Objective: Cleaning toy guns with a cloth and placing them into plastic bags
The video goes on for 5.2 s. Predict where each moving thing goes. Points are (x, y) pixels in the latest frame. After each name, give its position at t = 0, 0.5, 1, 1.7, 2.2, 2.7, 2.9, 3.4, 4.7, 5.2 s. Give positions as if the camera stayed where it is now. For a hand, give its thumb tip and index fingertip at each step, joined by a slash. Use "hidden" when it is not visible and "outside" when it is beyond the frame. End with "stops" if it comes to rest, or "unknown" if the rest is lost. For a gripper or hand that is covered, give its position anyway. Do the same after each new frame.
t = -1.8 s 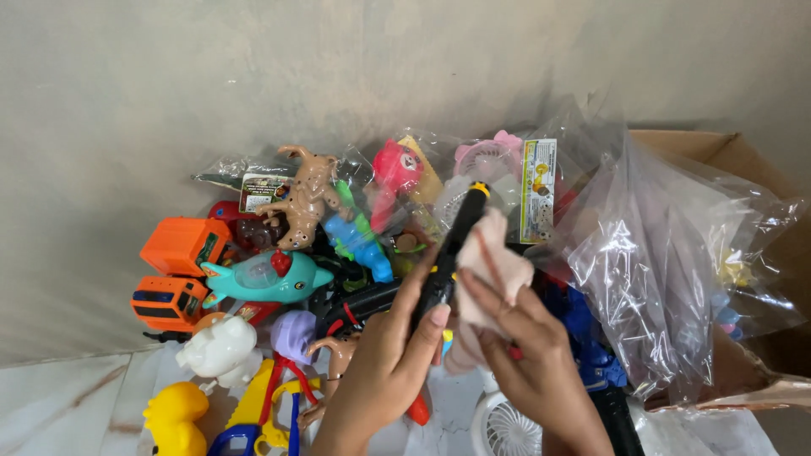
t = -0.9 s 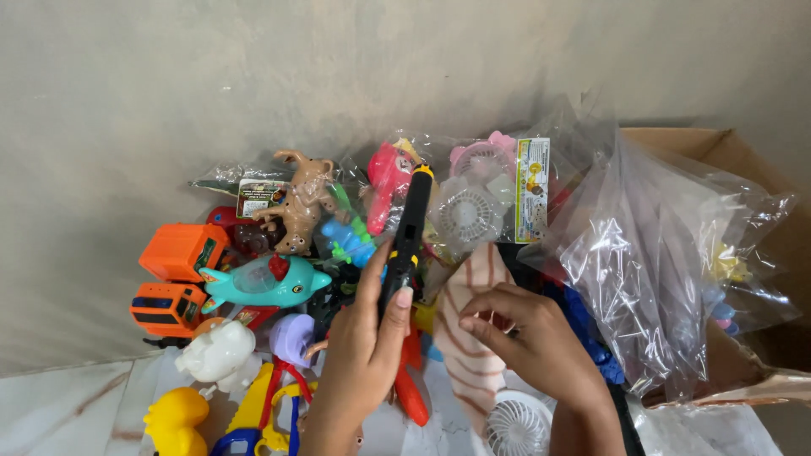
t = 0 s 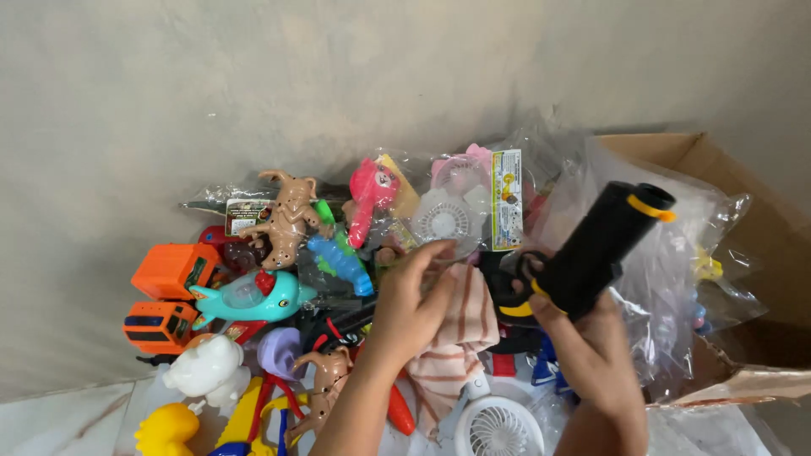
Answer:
black and yellow toy gun: (589, 253) (656, 264) (646, 274) (526, 267) (506, 282) (449, 321) (435, 330) (581, 294) (463, 283) (459, 294)
clear plastic bag: hidden (591, 232) (590, 226) (443, 221) (450, 232) (433, 234) (408, 233) (366, 198) (367, 194) (336, 154)
left hand: (451, 280)/(455, 244) (549, 249)/(537, 254) (538, 189)/(510, 206) (244, 186)/(306, 181) (363, 209)/(373, 214) (319, 193)/(324, 196) (270, 195)/(277, 203) (345, 238)/(295, 191) (307, 155)/(284, 184) (337, 201)/(339, 240)
right hand: (540, 302)/(538, 268) (592, 314)/(620, 249) (585, 326)/(585, 281) (508, 318)/(508, 299) (494, 328)/(485, 296) (458, 378)/(442, 329) (439, 381)/(426, 299) (527, 357)/(507, 302) (479, 333)/(469, 301) (485, 348)/(473, 333)

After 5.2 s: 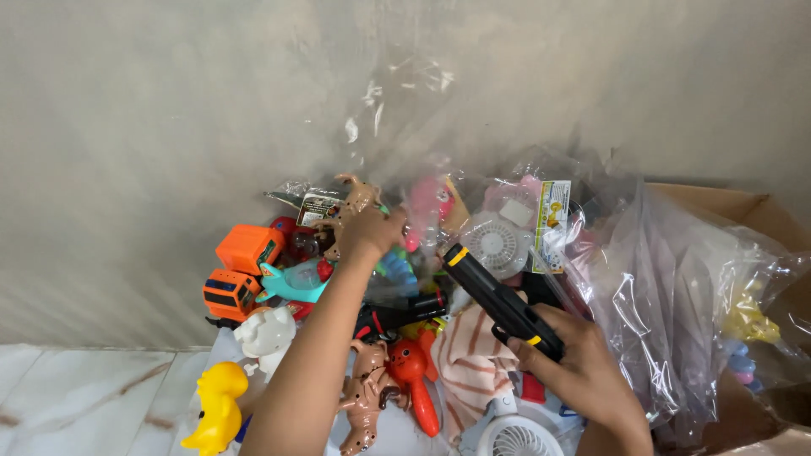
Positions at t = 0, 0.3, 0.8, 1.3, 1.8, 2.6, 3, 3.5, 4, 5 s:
black and yellow toy gun: (502, 301) (514, 310) (515, 289) (521, 353) (537, 273) (633, 262) (636, 259) (628, 259) (536, 320) (524, 306)
clear plastic bag: (405, 171) (444, 191) (463, 222) (470, 222) (491, 234) (558, 249) (565, 245) (546, 293) (461, 209) (470, 226)
left hand: (400, 211)/(395, 246) (393, 220)/(393, 253) (423, 308)/(405, 243) (433, 279)/(411, 232) (512, 319)/(504, 262) (464, 283)/(462, 249) (469, 278)/(487, 264) (435, 277)/(430, 273) (418, 259)/(420, 247) (459, 286)/(443, 239)
right hand: (520, 352)/(510, 338) (539, 361)/(530, 340) (528, 332)/(532, 306) (553, 395)/(540, 352) (512, 323)/(539, 291) (602, 299)/(610, 276) (612, 294)/(606, 274) (611, 293)/(623, 268) (565, 368)/(554, 318) (552, 372)/(539, 311)

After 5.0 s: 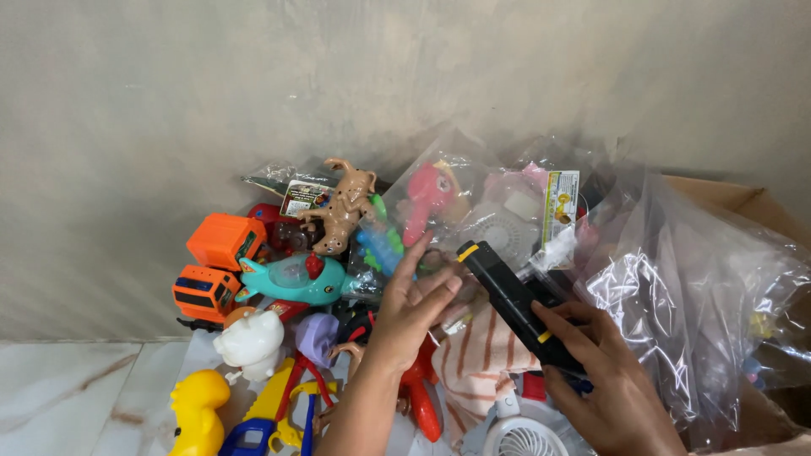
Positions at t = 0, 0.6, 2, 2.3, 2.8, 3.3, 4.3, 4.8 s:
black and yellow toy gun: (520, 308) (521, 295) (490, 255) (479, 262) (454, 250) (443, 258) (455, 256) (452, 245)
clear plastic bag: (463, 222) (486, 250) (462, 255) (456, 254) (459, 260) (450, 267) (439, 109) (499, 115)
left hand: (452, 290)/(431, 235) (493, 351)/(483, 270) (491, 345)/(486, 355) (488, 349)/(471, 357) (453, 322)/(459, 322) (418, 306)/(407, 317) (401, 224)/(400, 199) (418, 194)/(418, 186)
right hand: (551, 379)/(536, 313) (528, 347)/(548, 325) (503, 330)/(522, 299) (516, 335)/(510, 293) (584, 341)/(582, 321) (577, 346)/(580, 283) (554, 40)/(557, 43) (582, 86)/(603, 64)

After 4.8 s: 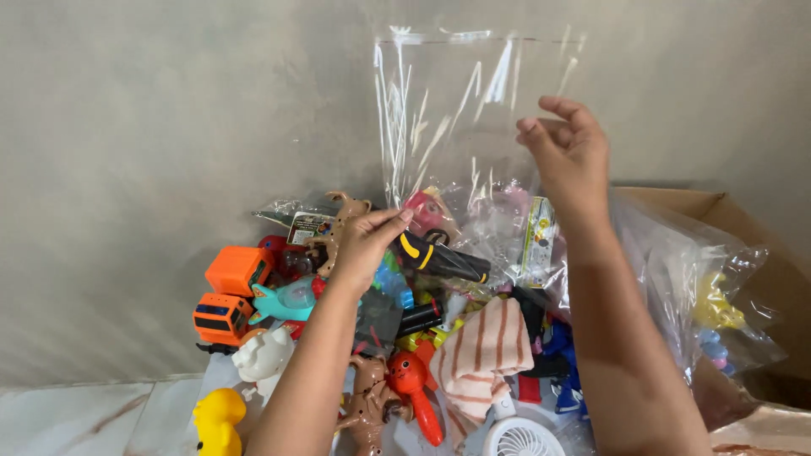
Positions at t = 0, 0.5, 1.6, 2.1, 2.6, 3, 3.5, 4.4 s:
black and yellow toy gun: (438, 256) (423, 248) (418, 183) (408, 210) (400, 222) (403, 231) (401, 228) (425, 228)
clear plastic bag: (469, 146) (436, 142) (481, 127) (493, 210) (460, 260) (459, 266) (458, 259) (465, 271)
left hand: (407, 215)/(408, 208) (380, 196)/(385, 210) (406, 156)/(397, 158) (402, 223)/(404, 221) (397, 248)/(362, 249) (376, 267)/(358, 261) (394, 281)/(392, 260) (409, 286)/(399, 257)
right hand: (529, 120)/(545, 101) (491, 203)/(490, 186) (534, 147)/(602, 83) (586, 199)/(561, 162) (551, 310)/(548, 304) (539, 383)/(514, 332) (507, 374)/(493, 315) (463, 255)/(454, 236)

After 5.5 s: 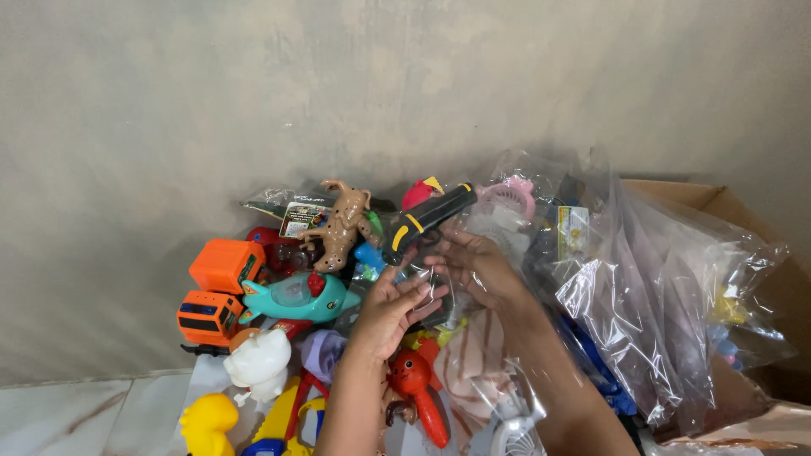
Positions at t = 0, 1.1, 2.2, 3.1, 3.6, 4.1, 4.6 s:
black and yellow toy gun: (424, 222) (390, 202) (381, 215) stops
pink striped cloth: (471, 365) (471, 365) (471, 365) (471, 365) (471, 348) (485, 329) (472, 344)
clear plastic bag: (469, 291) (456, 235) (468, 213) (457, 213) stops
black and red toy gun: (419, 323) (419, 323) (419, 323) (419, 309) (417, 307) (443, 286) (479, 275)
left hand: (425, 290)/(414, 258) (347, 238)/(382, 236) (371, 245)/(396, 245) (414, 315)/(421, 294) (406, 316)/(404, 297) (436, 312)/(426, 283) (477, 328)/(467, 273)
right hand: (444, 245)/(439, 233) (445, 234)/(410, 230) (557, 188)/(562, 181) (473, 363)/(458, 321) (502, 349)/(481, 321) (503, 346)/(487, 316) (473, 349)/(467, 315)

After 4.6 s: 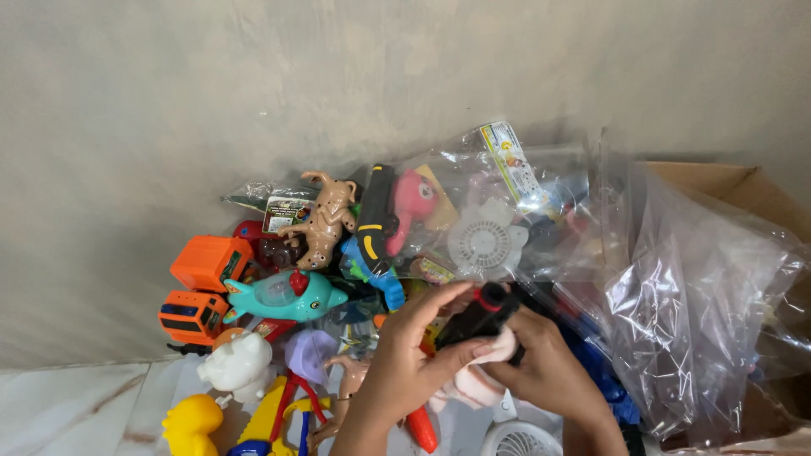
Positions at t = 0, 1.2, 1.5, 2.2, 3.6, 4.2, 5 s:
pink striped cloth: (479, 370) (481, 373) (459, 390) (492, 358) (490, 363) (484, 341) (496, 360)
black and red toy gun: (471, 319) (457, 328) (456, 325) (455, 330) (434, 362) (433, 325) (441, 309)
left hand: (485, 352)/(475, 286) (441, 345)/(444, 337) (440, 341)/(442, 334) (444, 378)/(436, 337) (421, 396)/(442, 353) (427, 337)/(420, 309) (393, 322)/(393, 301)
right hand: (485, 365)/(479, 326) (500, 326)/(522, 301) (467, 376)/(474, 344) (516, 330)/(528, 298) (497, 354)/(474, 330) (485, 359)/(478, 331) (511, 354)/(495, 329)

